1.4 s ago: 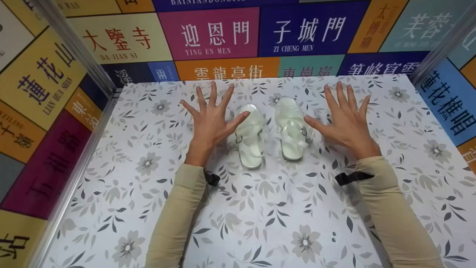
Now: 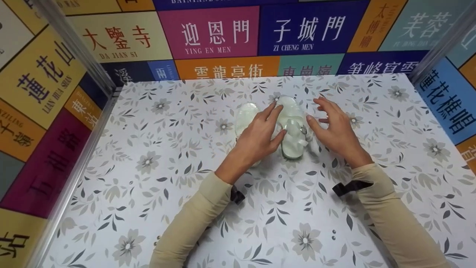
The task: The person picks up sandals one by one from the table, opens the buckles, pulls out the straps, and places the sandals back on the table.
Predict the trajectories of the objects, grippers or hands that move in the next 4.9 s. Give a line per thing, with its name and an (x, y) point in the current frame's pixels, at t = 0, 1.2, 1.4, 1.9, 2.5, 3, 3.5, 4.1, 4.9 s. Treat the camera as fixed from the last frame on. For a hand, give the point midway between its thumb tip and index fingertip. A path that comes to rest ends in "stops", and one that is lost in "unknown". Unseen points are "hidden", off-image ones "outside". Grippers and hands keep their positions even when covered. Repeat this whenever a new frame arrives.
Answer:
pale green buckled sandal: (291, 128) (291, 127) (291, 127) (290, 127) (287, 139) (282, 153) stops
left hand: (288, 115) (297, 123) (296, 124) (293, 124) (289, 140) (286, 159) (298, 158) stops
right hand: (315, 105) (305, 119) (304, 122) (307, 126) (308, 142) (301, 155) (299, 156) (306, 158) (304, 158)

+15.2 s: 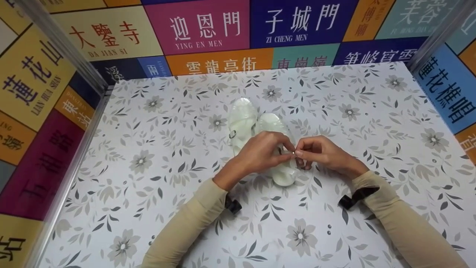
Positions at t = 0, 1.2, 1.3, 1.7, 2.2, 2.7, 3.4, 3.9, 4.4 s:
left hand: (298, 151) (299, 151) (299, 150) (295, 149) (295, 147) (290, 134) (288, 142) (289, 146) (290, 147)
right hand: (303, 154) (299, 151) (299, 152) (300, 153) (300, 151) (299, 150) (296, 145) (297, 139) (297, 141)

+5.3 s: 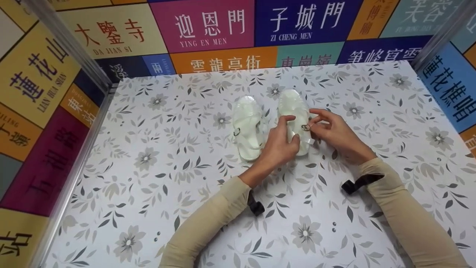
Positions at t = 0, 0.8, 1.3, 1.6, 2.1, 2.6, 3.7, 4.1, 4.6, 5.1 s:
pale green buckled sandal: (248, 128) (248, 128) (248, 128) (248, 128) (248, 128) (248, 128) (258, 141) (267, 151) stops
left hand: (301, 123) (298, 119) (304, 120) (305, 113) (270, 105) (244, 112) (256, 129) (265, 143) (258, 146) (258, 158)
right hand: (313, 115) (309, 111) (310, 110) (313, 108) (299, 99) (276, 113) (269, 139) (277, 151) (279, 136) (263, 153)

